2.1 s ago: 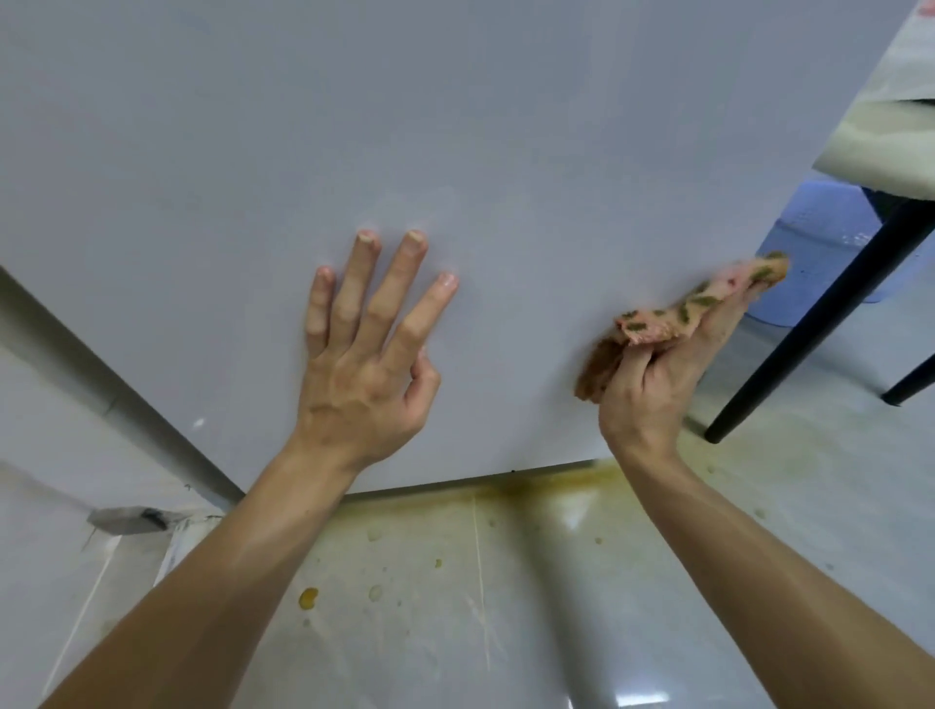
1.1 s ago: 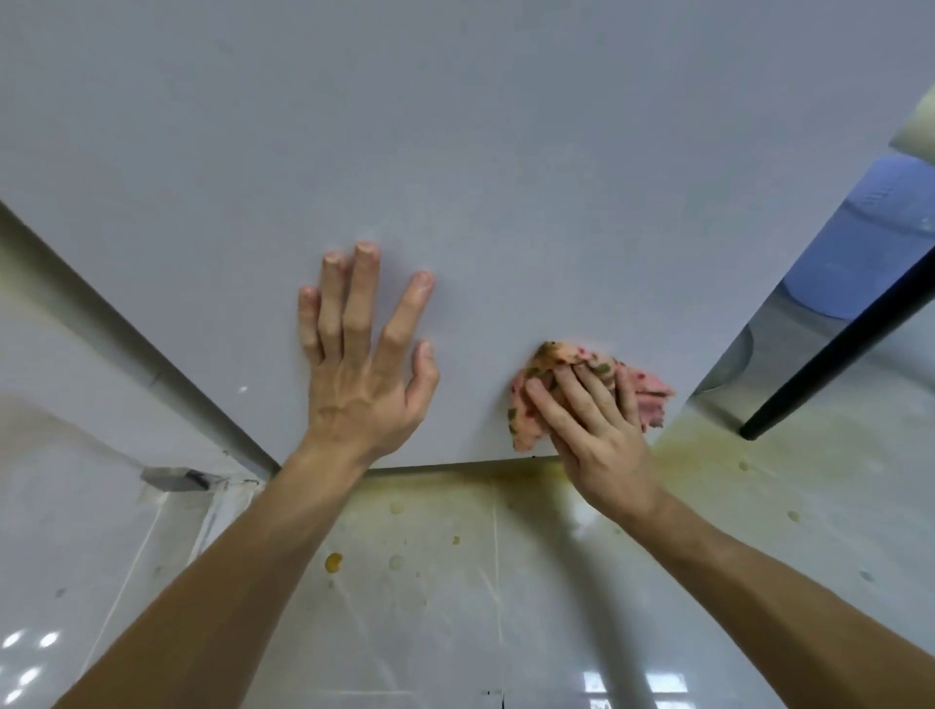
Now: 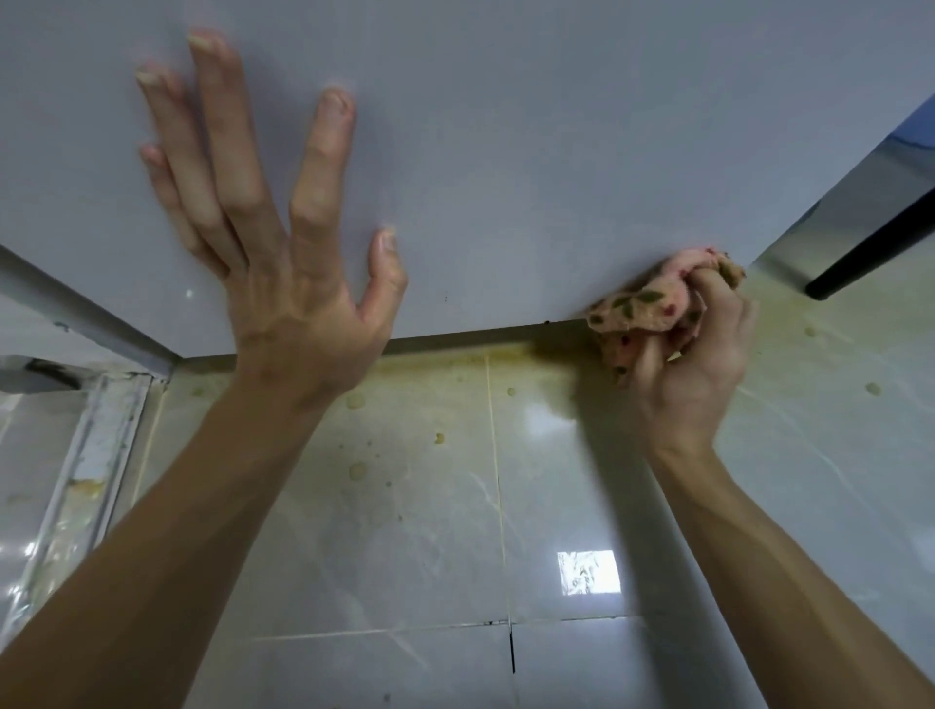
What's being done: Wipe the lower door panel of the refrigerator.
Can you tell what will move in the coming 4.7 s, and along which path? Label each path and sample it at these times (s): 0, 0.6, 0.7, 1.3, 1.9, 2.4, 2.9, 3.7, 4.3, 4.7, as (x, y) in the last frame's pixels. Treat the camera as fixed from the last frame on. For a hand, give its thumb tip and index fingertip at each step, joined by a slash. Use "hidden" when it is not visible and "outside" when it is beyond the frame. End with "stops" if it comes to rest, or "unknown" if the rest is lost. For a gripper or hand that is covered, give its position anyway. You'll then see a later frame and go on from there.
pink patterned rag: (654, 306) (534, 332) (623, 312) (437, 341) (431, 294) (496, 268) (212, 357) (45, 190) outside (106, 15)
right hand: (662, 325)/(684, 275) (557, 347)/(548, 324) (660, 329)/(674, 287) (476, 347)/(481, 314) (440, 326)/(441, 265) (516, 270)/(531, 229) (220, 378)/(210, 362) (93, 180)/(75, 189) outside (208, 62)/outside

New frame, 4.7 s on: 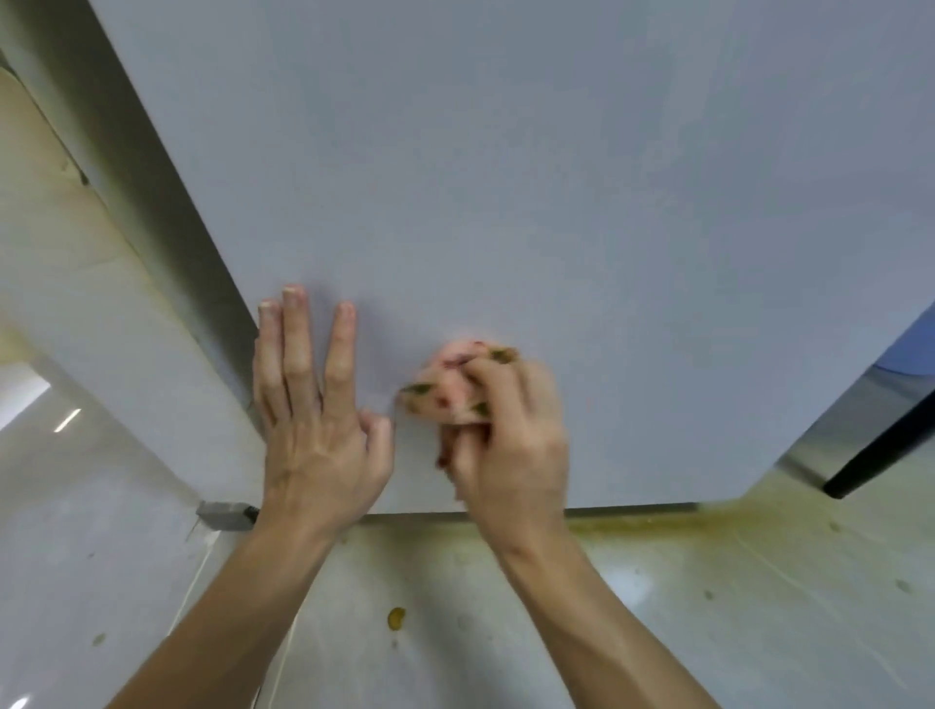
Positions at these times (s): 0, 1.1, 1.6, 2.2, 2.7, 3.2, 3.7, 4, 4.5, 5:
pink patterned rag: (453, 389) (674, 301) (310, 344) (681, 221) (575, 263) (571, 204) (573, 214) (666, 118) (419, 429) (389, 395)
left hand: (356, 403)/(331, 300) (313, 399)/(268, 276) (264, 356)/(205, 262) (359, 241)/(290, 117) (319, 217)/(274, 94) (271, 235)/(198, 108) (298, 244)/(211, 100) (237, 259)/(150, 100) (171, 326)/(99, 203) (280, 369)/(220, 267)
right hand: (483, 402)/(478, 365) (670, 347)/(711, 263) (318, 339)/(317, 315) (602, 260)/(679, 147) (605, 272)/(627, 159) (474, 238)/(602, 99) (597, 247)/(616, 124) (602, 162)/(757, 30) (371, 466)/(310, 441) (418, 383)/(390, 374)

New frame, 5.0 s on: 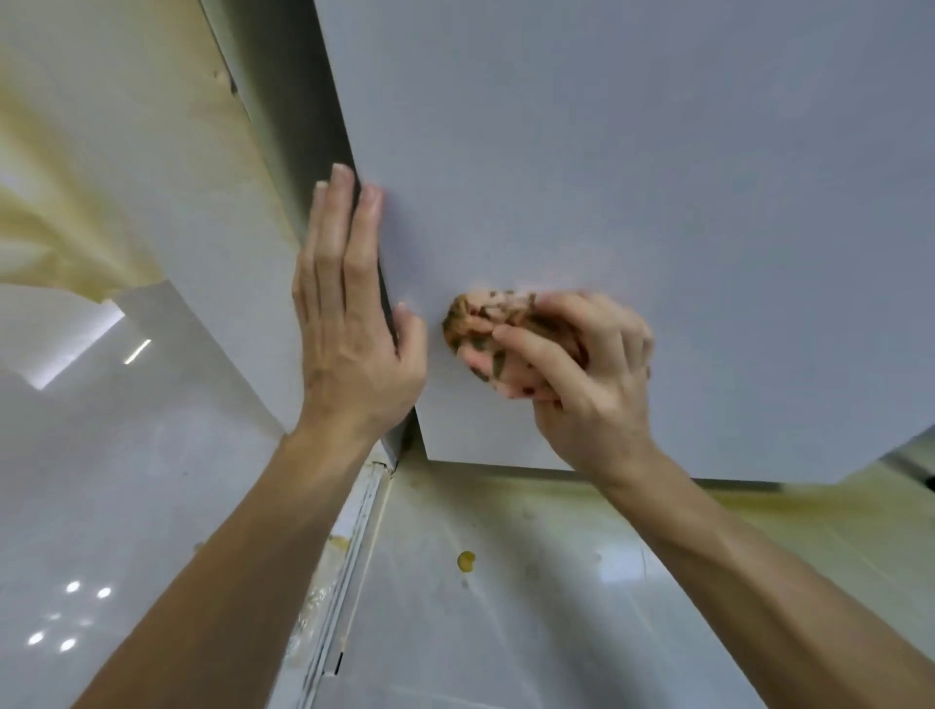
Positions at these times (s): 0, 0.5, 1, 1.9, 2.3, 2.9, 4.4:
pink patterned rag: (504, 339) (499, 474) (606, 287) (693, 215) (590, 424) (544, 402) outside
left hand: (395, 304)/(352, 189) (407, 314)/(368, 218) (467, 346)/(443, 257) (495, 351)/(481, 253) (476, 344)/(456, 235) (443, 326)/(434, 199) (677, 268)/(746, 121)
right hand: (536, 328)/(506, 318) (497, 469)/(494, 473) (622, 318)/(631, 268) (742, 247)/(751, 179) (639, 421)/(607, 408) (558, 382)/(546, 393) outside

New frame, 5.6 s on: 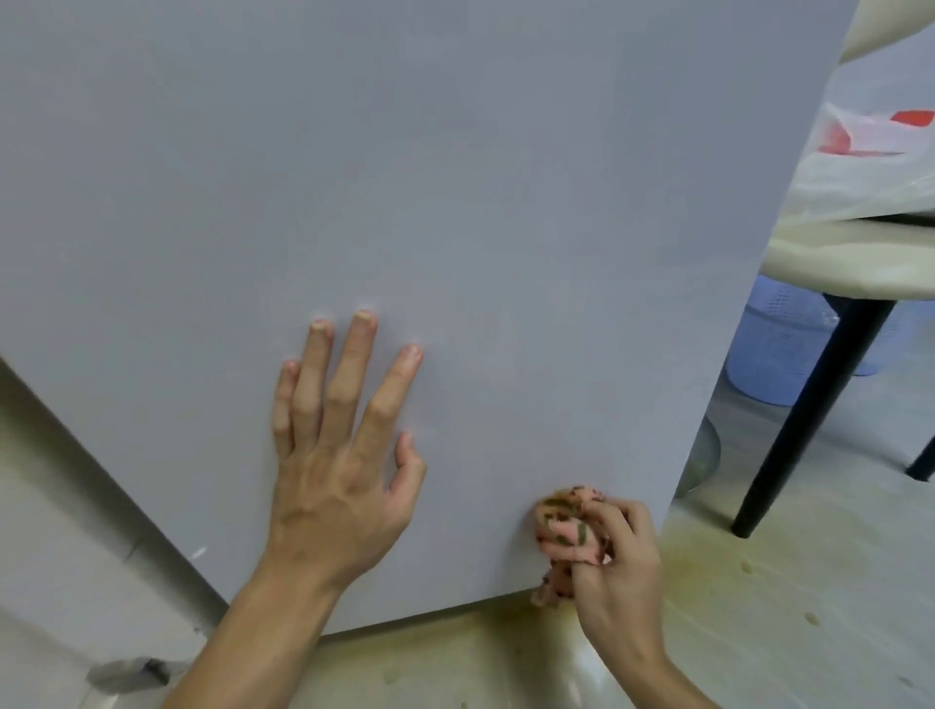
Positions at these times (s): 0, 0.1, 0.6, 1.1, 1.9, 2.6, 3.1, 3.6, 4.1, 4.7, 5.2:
pink patterned rag: (570, 538) (565, 467) (271, 388) (635, 437) (162, 327) (625, 521) (584, 263) (172, 413) (566, 273) (173, 501) (89, 578)
left hand: (399, 424)/(400, 335) (366, 420)/(356, 328) (256, 401)/(176, 316) (298, 412)/(242, 315) (255, 404)/(140, 331) (324, 439)/(266, 354) (264, 400)/(146, 311) (211, 424)/(92, 340) (240, 441)/(117, 350) (124, 506)/(124, 437) (57, 508)/(95, 466)
right hand: (592, 553)/(561, 519) (575, 469)/(565, 441) (323, 371)/(300, 347) (645, 437)/(666, 390) (218, 333)/(204, 300) (647, 518)/(661, 507) (582, 264)/(591, 262) (198, 413)/(178, 393) (565, 276)/(582, 249) (165, 507)/(138, 466) (124, 544)/(154, 511)

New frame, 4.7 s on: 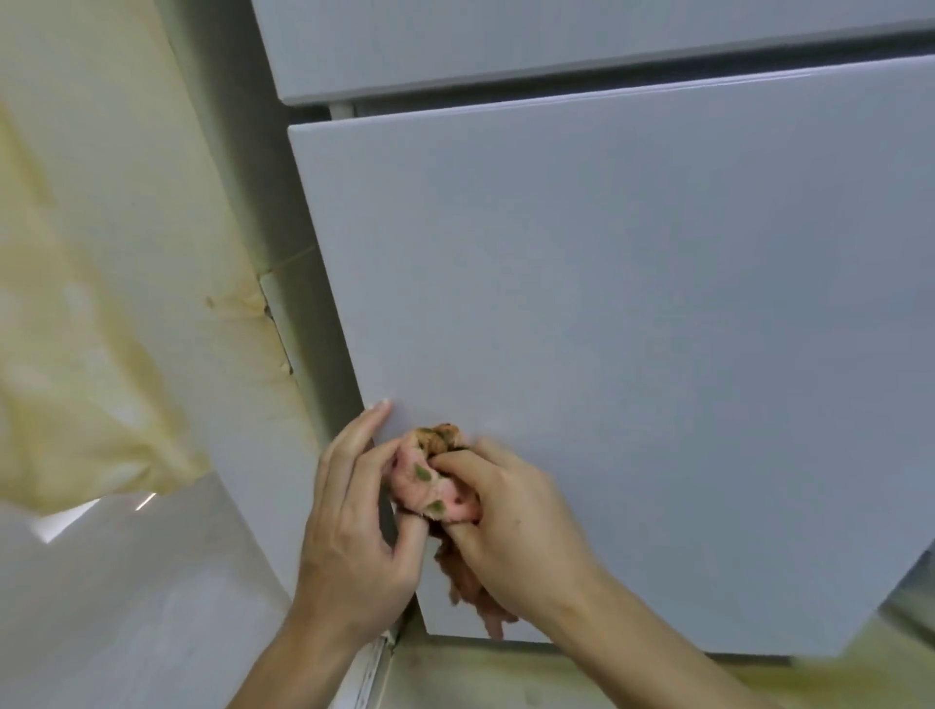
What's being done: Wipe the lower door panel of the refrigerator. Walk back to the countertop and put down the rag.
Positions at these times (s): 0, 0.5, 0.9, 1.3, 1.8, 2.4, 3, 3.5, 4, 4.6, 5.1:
pink patterned rag: (438, 494) (441, 548) hidden hidden hidden hidden hidden hidden hidden hidden hidden
left hand: (409, 491)/(408, 435) (402, 487)/(431, 460) unknown
right hand: (432, 497)/(414, 460) (459, 527)/(475, 505) unknown

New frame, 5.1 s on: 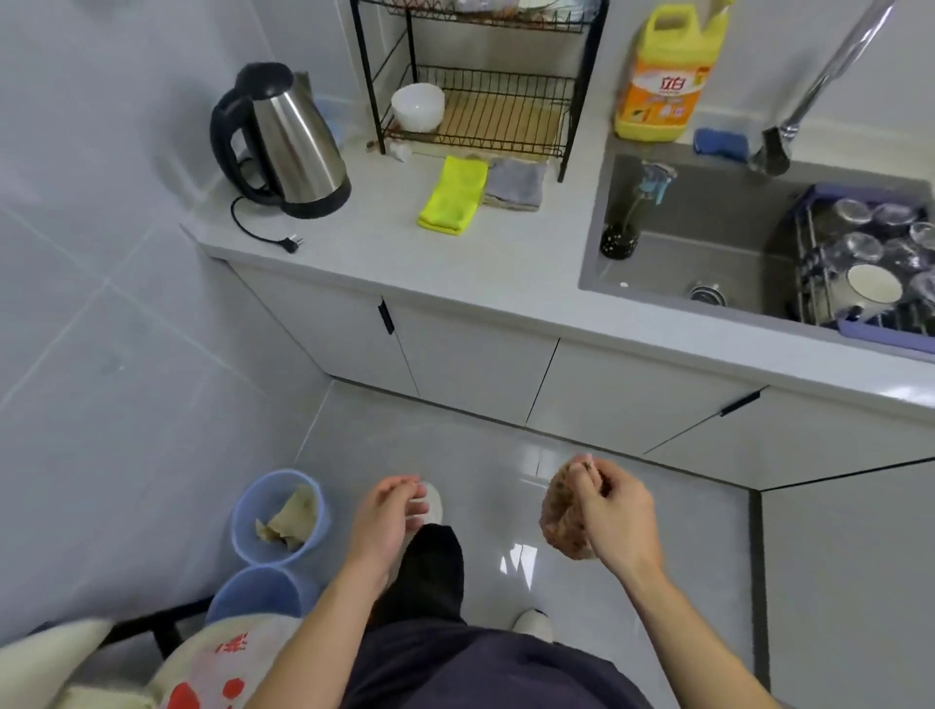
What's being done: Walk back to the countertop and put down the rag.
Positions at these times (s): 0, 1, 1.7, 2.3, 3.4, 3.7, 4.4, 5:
pink patterned rag: (565, 512) (526, 240) (510, 219) (492, 178) (503, 170) (494, 197) (494, 230) (494, 240)
left hand: (409, 493)/(420, 489) (505, 234)/(507, 243) (474, 222)/(474, 217) (441, 144)/(454, 128) (436, 125)/(445, 116) (435, 175)/(444, 163) (427, 263)/(431, 259) (430, 259)/(433, 261)
right hand: (588, 474)/(581, 502) (537, 184)/(541, 200) (551, 163)/(561, 172) (583, 154)/(582, 157) (596, 119)/(589, 121) (582, 188)/(574, 184) (570, 216)/(562, 223) (557, 269)/(560, 260)

